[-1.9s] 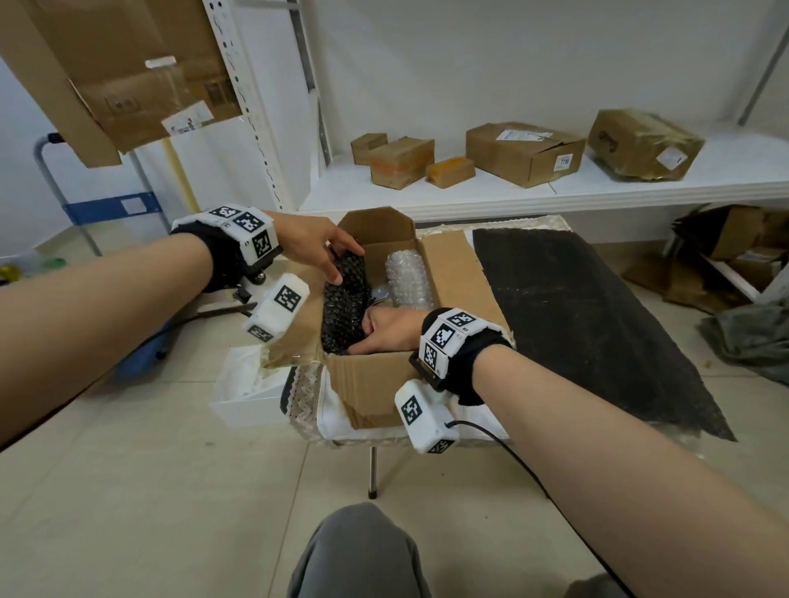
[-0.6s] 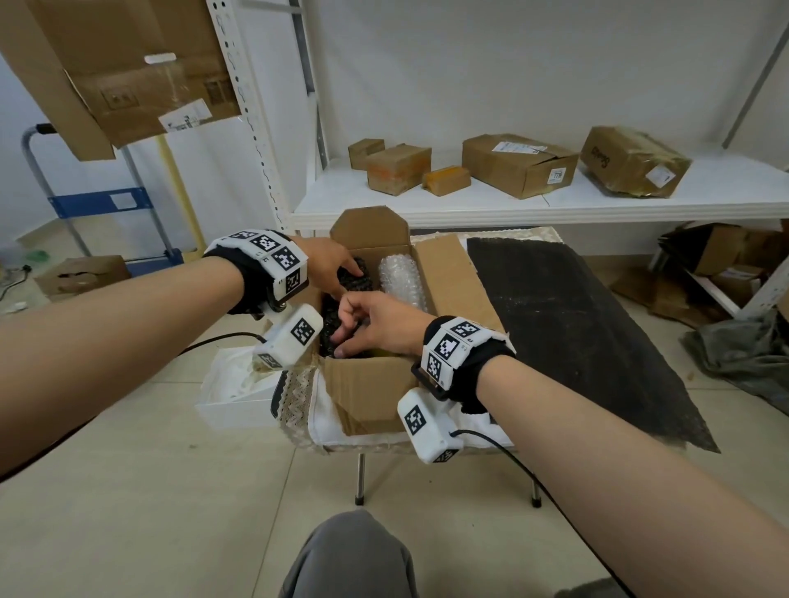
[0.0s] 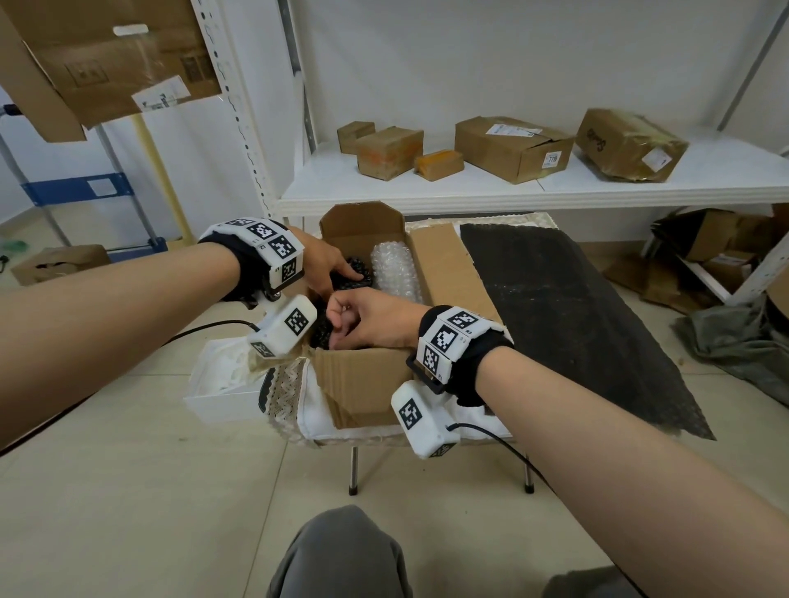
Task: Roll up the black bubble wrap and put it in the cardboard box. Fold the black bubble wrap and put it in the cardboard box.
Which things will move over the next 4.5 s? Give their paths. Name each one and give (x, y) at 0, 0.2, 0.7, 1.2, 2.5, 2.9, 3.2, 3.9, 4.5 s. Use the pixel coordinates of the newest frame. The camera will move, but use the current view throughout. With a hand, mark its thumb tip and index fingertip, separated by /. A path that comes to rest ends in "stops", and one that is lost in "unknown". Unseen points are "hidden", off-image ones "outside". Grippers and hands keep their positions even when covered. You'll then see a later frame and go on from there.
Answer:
black bubble wrap sheet: (567, 316) (567, 316) (567, 316) (567, 316) (587, 309) (586, 309) (585, 312) (597, 327) (589, 334)
left hand: (333, 300)/(361, 275) (338, 304)/(362, 274) (344, 309)/(364, 268) (363, 281)/(370, 256) (559, 430)/(553, 379) (546, 394)/(545, 385) (546, 355)/(545, 352) (545, 402)/(548, 395) (487, 340)/(492, 335)
right hand: (330, 348)/(338, 328) (317, 333)/(339, 331) (321, 318)/(334, 339) (375, 259)/(383, 262) (585, 335)/(569, 373) (586, 349)/(574, 375) (639, 333)/(626, 344) (682, 366)/(740, 326) (684, 337)/(686, 334)

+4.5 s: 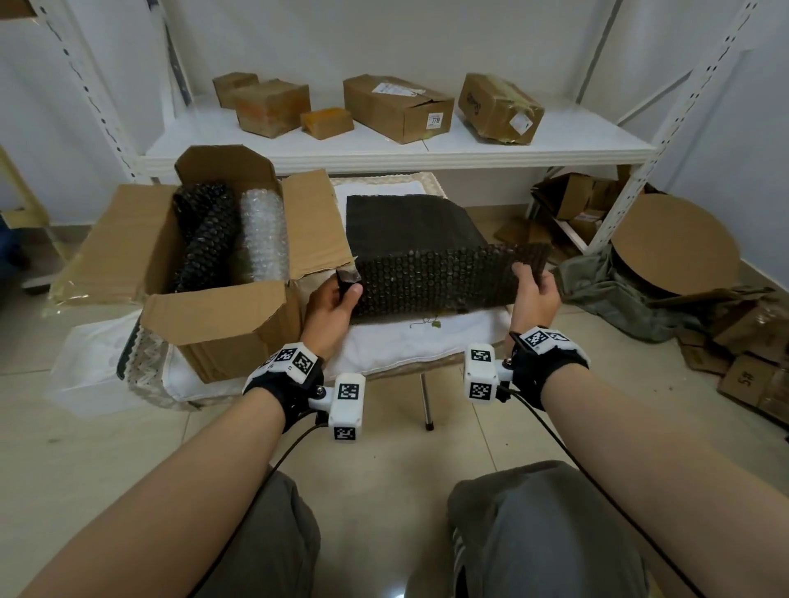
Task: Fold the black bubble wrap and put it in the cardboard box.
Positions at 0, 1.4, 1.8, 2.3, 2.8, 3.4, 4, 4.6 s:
black bubble wrap sheet: (425, 261) (422, 275) (431, 265) (419, 287) (427, 284) (451, 270) (444, 281) (465, 277)
left hand: (358, 284)/(362, 280) (376, 338)/(377, 307) (389, 282)/(369, 285) (371, 305)/(348, 289) (402, 347)/(395, 303) (397, 290)/(407, 294) (403, 283)/(383, 276) (447, 233)/(445, 242)
right hand: (517, 267)/(519, 264) (514, 308)/(526, 294) (550, 280)/(546, 288) (476, 295)/(498, 281) (470, 293)/(504, 278) (475, 259)/(478, 278) (453, 291)/(466, 275) (477, 285)/(477, 257)

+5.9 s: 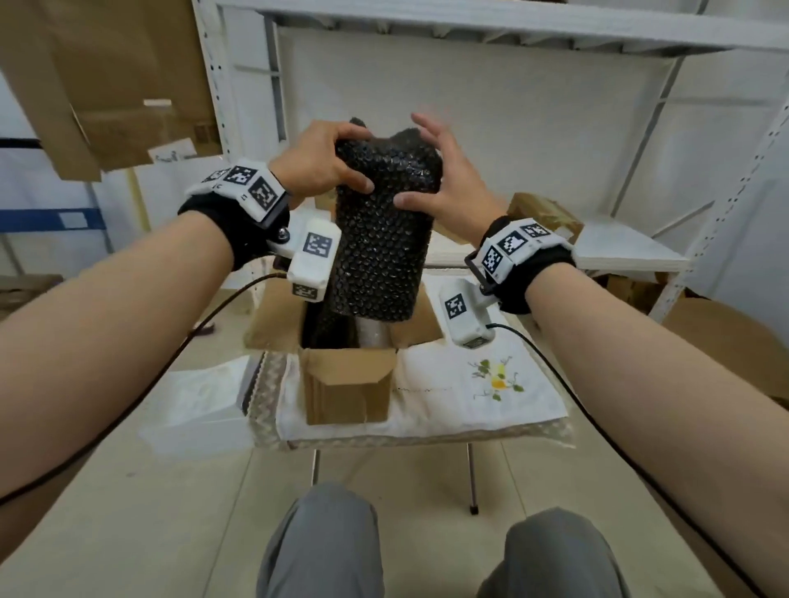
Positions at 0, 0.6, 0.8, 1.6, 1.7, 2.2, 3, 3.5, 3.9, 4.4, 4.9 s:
black bubble wrap sheet: (382, 224) (348, 273) (350, 294) (341, 314) (342, 316) (346, 325) (345, 330) (334, 331) (344, 315) (333, 322) (342, 306)
left hand: (372, 192)/(370, 139) (335, 223)/(321, 209) (331, 253)/(318, 232) (321, 310)/(317, 275) (319, 311)/(331, 276) (319, 324)/(335, 297) (316, 338)/(337, 303) (321, 330)/(338, 308) (319, 340)/(335, 300) (308, 337)/(332, 321) (309, 313)/(334, 305)
right hand: (396, 199)/(413, 125) (372, 232)/(386, 203) (366, 262)/(384, 231) (360, 316)/(349, 273) (366, 321)/(351, 276) (363, 339)/(355, 287) (360, 335)/(360, 293) (360, 340)/(359, 332) (347, 346)/(357, 349) (340, 329)/(340, 322) (312, 359)/(319, 351)

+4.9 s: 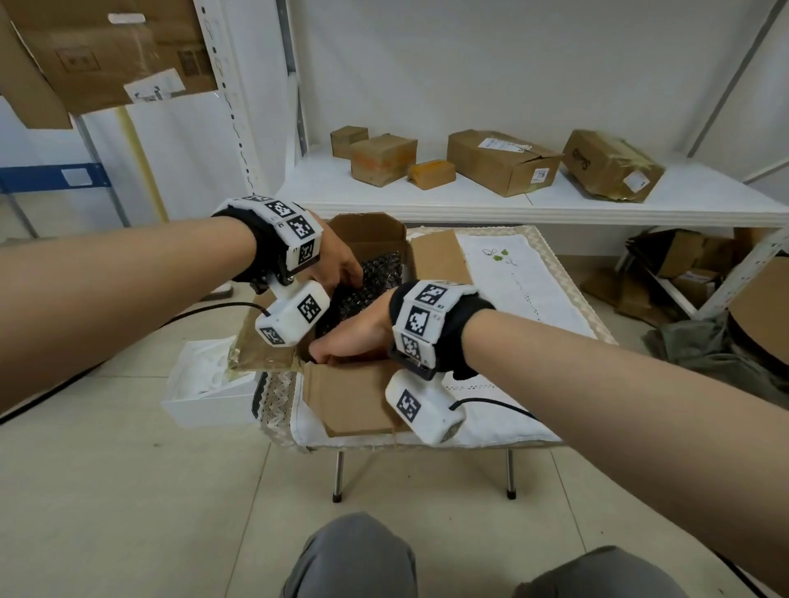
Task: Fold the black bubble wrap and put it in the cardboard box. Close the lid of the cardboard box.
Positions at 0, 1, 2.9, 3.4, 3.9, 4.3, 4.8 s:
black bubble wrap sheet: (367, 289) (370, 314) hidden (375, 308) (375, 291) (376, 298) (407, 277)
cardboard box with flaps: (367, 337) (367, 337) (367, 337) (367, 337) (367, 337) (375, 329) (408, 311)
left hand: (325, 296)/(357, 283) (344, 330)/(364, 291) unknown
right hand: (329, 362)/(338, 356) (386, 284)/(393, 288) unknown

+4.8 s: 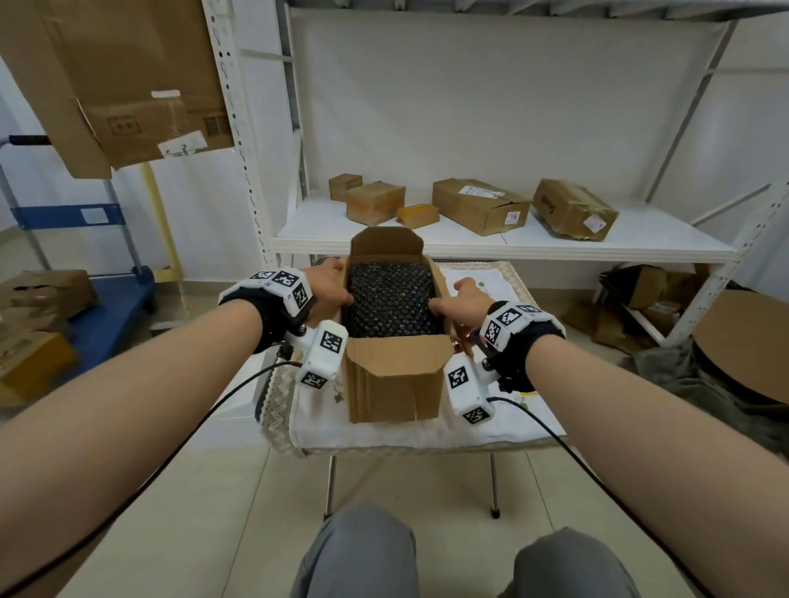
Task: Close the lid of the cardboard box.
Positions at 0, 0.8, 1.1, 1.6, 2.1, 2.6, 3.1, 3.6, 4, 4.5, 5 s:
black bubble wrap sheet: (390, 298) (432, 321) (428, 324) (433, 317) stops
cardboard box with flaps: (392, 329) (423, 351) (419, 355) stops
left hand: (351, 300)/(339, 265) (415, 360)/(407, 304) (411, 356)/(405, 304) (405, 336)/(409, 289) (401, 340)/(405, 297) (423, 300)/(396, 284) (440, 284)/(411, 287) (406, 355)/(410, 300) (401, 356)/(408, 300) (403, 354)/(409, 295) (397, 327)/(368, 264)
right hand: (431, 306)/(459, 291) (452, 287)/(478, 271) (433, 290)/(426, 273) (435, 316)/(431, 303) (415, 328)/(421, 323) (409, 390)/(403, 351) (426, 351)/(425, 332) (429, 349)/(433, 329) (484, 279)/(493, 253) (426, 335)/(430, 293) (430, 342)/(426, 289)

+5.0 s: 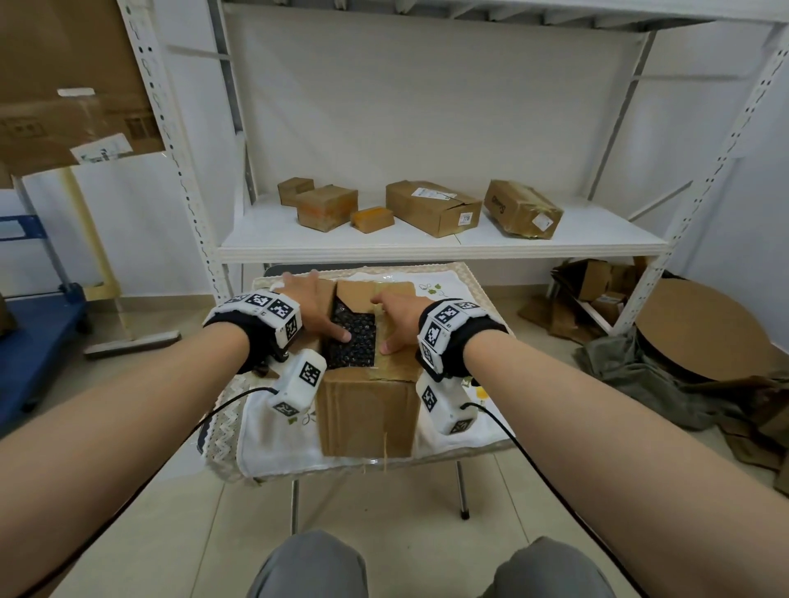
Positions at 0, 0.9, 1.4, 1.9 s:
cardboard box with flaps: (369, 365) (371, 365) (390, 349) (392, 350)
left hand: (347, 340)/(314, 274) (353, 326)/(332, 339) (371, 301)/(361, 324) (379, 310)/(361, 329)
right hand: (383, 353)/(377, 298) (378, 345)/(425, 302) (401, 307)/(441, 289) (402, 313)/(444, 302)

